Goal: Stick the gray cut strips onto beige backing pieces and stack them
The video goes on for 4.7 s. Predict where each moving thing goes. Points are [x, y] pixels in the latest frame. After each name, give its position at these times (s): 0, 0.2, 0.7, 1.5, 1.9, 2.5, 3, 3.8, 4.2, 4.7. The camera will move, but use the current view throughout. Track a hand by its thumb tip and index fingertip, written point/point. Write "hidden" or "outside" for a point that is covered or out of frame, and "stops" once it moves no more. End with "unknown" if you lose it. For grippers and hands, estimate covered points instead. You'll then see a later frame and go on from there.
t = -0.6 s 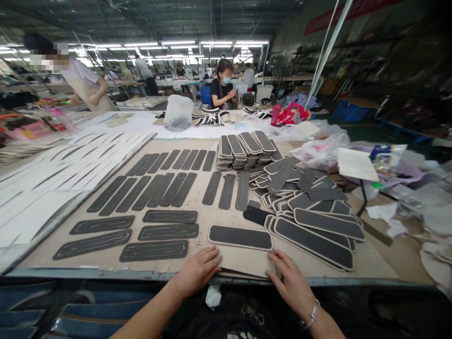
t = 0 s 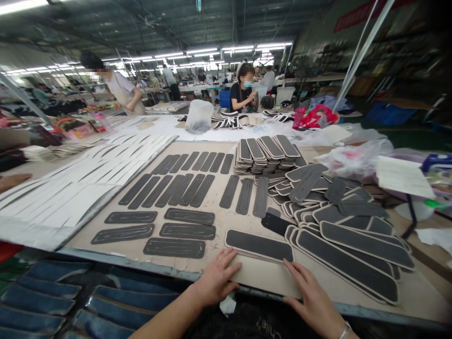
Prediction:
gray cut strip: [261, 197] [261, 197] [261, 195] [269, 211] [260, 263] [252, 275] [255, 276] [261, 274] stops
left hand: [235, 287]/[242, 267] [240, 268]/[243, 254] [259, 219]/[257, 220] [266, 214]/[268, 216] [249, 258]/[243, 265] [233, 268]/[230, 275] [221, 262]/[219, 267] [226, 260]/[222, 264] stops

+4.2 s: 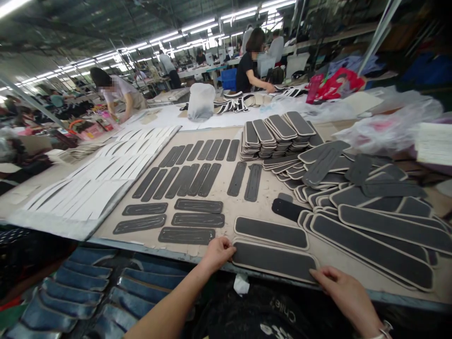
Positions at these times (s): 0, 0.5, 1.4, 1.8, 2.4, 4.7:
left hand: [234, 249]/[233, 252] [236, 247]/[233, 252] [236, 247]/[233, 252] [235, 248]/[232, 244] [236, 246]/[232, 241] unknown
right hand: [312, 269]/[320, 285] [315, 268]/[320, 281] [313, 267]/[321, 283] [316, 267]/[324, 273] [285, 276]/[287, 247] unknown

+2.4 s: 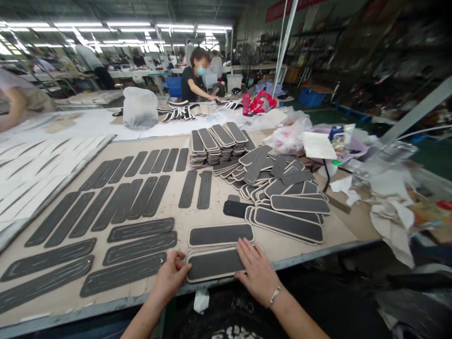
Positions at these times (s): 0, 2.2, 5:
gray cut strip: [219, 264] hidden [314, 219]
beige backing piece: [219, 265] hidden [314, 219]
gray cut strip: [297, 178] hidden [328, 170]

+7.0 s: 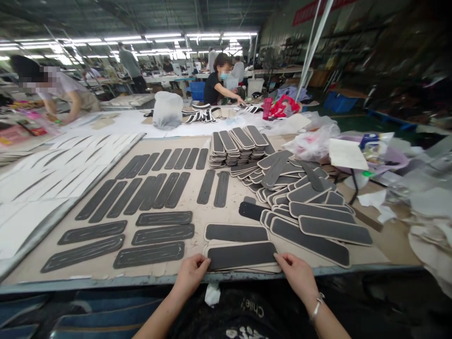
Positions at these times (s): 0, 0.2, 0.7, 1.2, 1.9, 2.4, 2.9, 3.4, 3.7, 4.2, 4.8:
gray cut strip: [242, 255] [245, 256] [242, 255] [244, 256] [241, 255] [241, 256] [244, 255] [243, 256] [244, 253] [247, 256] [249, 261]
beige backing piece: [242, 257] [242, 257] [242, 257] [242, 257] [242, 257] [242, 257] [242, 257] [243, 257] [244, 254] [247, 257] [250, 262]
left hand: [211, 259]/[208, 268] [210, 259]/[208, 269] [208, 257]/[206, 268] [206, 259]/[205, 268] [207, 256]/[205, 265] [206, 256]/[204, 266] [205, 256]/[204, 265] [208, 256]/[204, 258] [207, 257]/[208, 246] [212, 255]/[210, 252] [220, 252]/[217, 250]
right hand: [278, 255]/[280, 265] [277, 257]/[280, 264] [274, 256]/[280, 265] [274, 258]/[281, 267] [276, 256]/[281, 266] [275, 258]/[281, 267] [273, 258]/[280, 267] [278, 257]/[279, 252] [276, 254]/[278, 248] [283, 254]/[280, 250] [283, 258]/[282, 258]

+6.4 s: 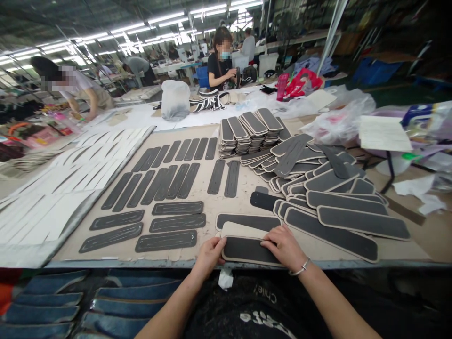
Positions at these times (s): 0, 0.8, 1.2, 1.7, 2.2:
left hand: [227, 239]/[228, 244] [232, 246]/[230, 251] [232, 245]/[230, 250] [230, 247]/[229, 249] [230, 250]/[230, 248]
right hand: [262, 242]/[264, 245] [263, 242]/[263, 232] [250, 271]/[250, 241] [287, 253]/[297, 233] [302, 248]/[299, 241]

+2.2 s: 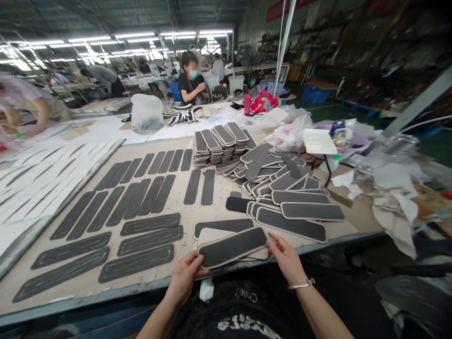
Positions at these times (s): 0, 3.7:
gray cut strip: [232, 248] [301, 204]
beige backing piece: [232, 248] [301, 204]
left hand: [206, 256]/[207, 254] [219, 245]/[225, 236]
right hand: [269, 241]/[267, 236] [298, 178]/[297, 176]

